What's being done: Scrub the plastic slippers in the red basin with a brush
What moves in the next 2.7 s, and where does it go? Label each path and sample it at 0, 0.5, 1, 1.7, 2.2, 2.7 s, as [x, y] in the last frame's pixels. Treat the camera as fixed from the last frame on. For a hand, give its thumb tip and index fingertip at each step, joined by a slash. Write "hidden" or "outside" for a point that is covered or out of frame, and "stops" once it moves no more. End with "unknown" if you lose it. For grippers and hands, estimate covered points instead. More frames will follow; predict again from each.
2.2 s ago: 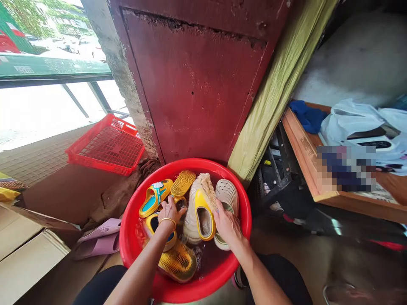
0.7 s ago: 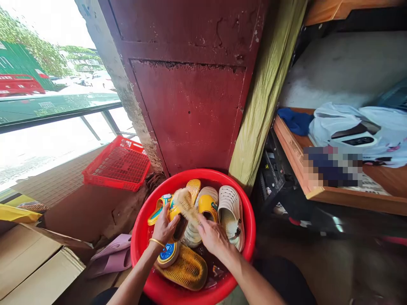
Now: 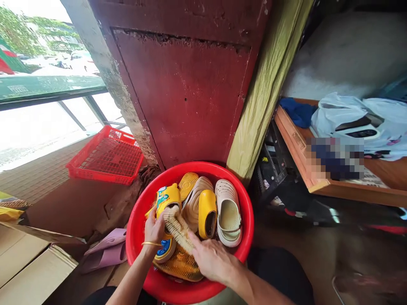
scrub brush with blue handle: [180, 230] [197, 238] [198, 245] [200, 240] hidden hidden
small yellow slipper with green cartoon: [168, 203] [178, 206] [179, 217] [182, 215] [185, 212] [181, 191]
left hand: [168, 208]/[165, 203] [182, 214]/[172, 205] [177, 208]/[176, 203] [181, 209]/[176, 198] [182, 208]/[178, 199] [181, 209]/[178, 194]
right hand: [196, 247]/[190, 228] [187, 225]/[184, 221] [191, 246]/[187, 250] [184, 228]/[180, 231] [197, 232]/[190, 220] unknown

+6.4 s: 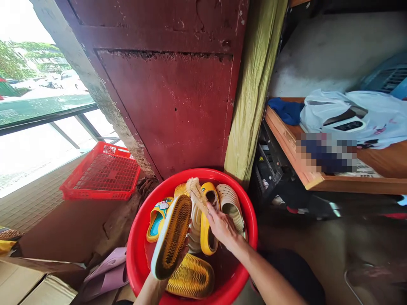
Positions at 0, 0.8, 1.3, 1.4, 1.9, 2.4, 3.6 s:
scrub brush with blue handle: [199, 197] [197, 208] [195, 207] [195, 207] [190, 204] [202, 194] [207, 191]
yellow slipper with teal strap: [158, 219] [158, 219] [165, 224] [166, 226] [170, 236] [183, 221] [185, 232]
right hand: [207, 220]/[203, 207] [205, 226]/[202, 212] [204, 223]/[202, 210] [204, 223]/[202, 209] [195, 231]/[192, 216] [209, 220]/[206, 205] [213, 215]/[211, 199]

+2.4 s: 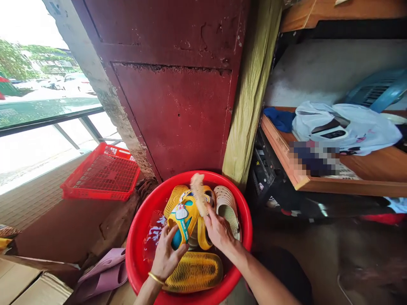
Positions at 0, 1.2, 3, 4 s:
scrub brush with blue handle: [200, 196] [205, 193] [181, 253] [193, 206]
yellow slipper with teal strap: [182, 219] [184, 230] [161, 227] [154, 232]
yellow Ultraman slipper with blue insole: [193, 272] [193, 272] [193, 272] [180, 219]
left hand: [185, 245]/[183, 228] [181, 235]/[176, 229] [160, 232]/[150, 225] [177, 230]/[171, 216]
right hand: [207, 220]/[204, 206] [211, 215]/[209, 201] [200, 299]/[191, 247] [202, 226]/[198, 211]

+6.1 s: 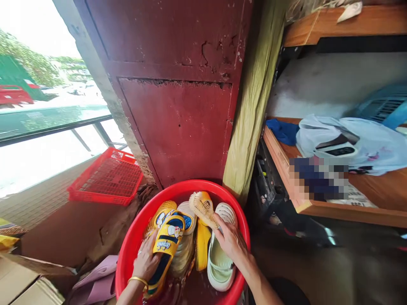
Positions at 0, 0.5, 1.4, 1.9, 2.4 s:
scrub brush with blue handle: [205, 213] [196, 219] [191, 248] [200, 250] [209, 252]
yellow slipper with teal strap: [163, 213] [163, 213] [163, 213] [164, 202] [174, 194]
yellow Ultraman slipper with blue insole: [164, 249] [178, 259] stops
left hand: [157, 248]/[160, 233] [163, 274]/[166, 256] unknown
right hand: [217, 230]/[213, 214] [206, 239]/[200, 222] [207, 264]/[197, 246] unknown

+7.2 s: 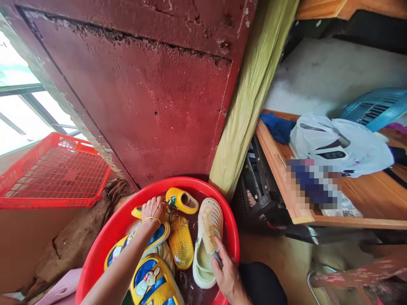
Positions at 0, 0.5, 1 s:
yellow slipper with teal strap: [145, 212] [156, 214] [156, 214]
left hand: [166, 203]/[164, 202] [196, 237]/[182, 230] [175, 247]/[176, 237]

